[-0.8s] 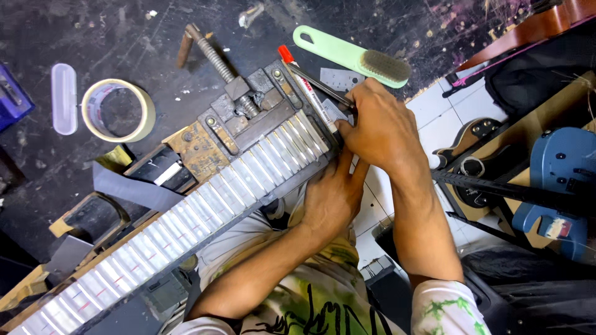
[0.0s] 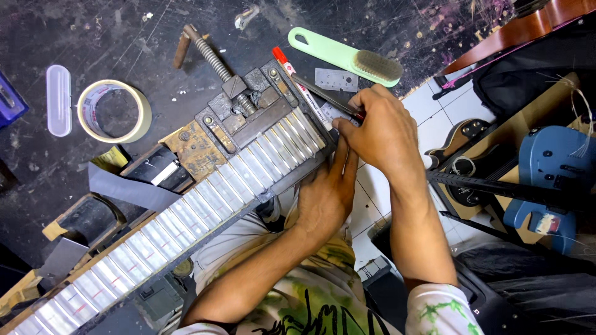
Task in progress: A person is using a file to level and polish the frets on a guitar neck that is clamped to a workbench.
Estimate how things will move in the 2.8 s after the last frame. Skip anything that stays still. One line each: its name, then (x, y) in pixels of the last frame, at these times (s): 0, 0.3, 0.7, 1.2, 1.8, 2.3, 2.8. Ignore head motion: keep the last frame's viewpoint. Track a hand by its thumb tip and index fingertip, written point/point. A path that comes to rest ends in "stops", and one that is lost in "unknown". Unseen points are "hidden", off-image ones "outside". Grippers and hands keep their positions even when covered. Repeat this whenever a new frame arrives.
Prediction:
dark metal file with red handle: (330, 99) (337, 103) (339, 98) (352, 114) (290, 213) (223, 226) (229, 234)
small gray sandpaper piece: (330, 114) (330, 114) (339, 117) (353, 130) (209, 318) hidden hidden
left hand: (343, 179)/(353, 144) (347, 177)/(357, 147) (365, 181)/(364, 143) (354, 192)/(353, 181) (266, 295)/(263, 284) (178, 256)/(192, 262) (180, 246)/(191, 246)
right hand: (341, 124)/(352, 115) (348, 127)/(360, 125) (343, 126)/(358, 113) (356, 136)/(368, 117) (286, 219)/(288, 218) (234, 215)/(220, 224) (230, 212)/(224, 226)

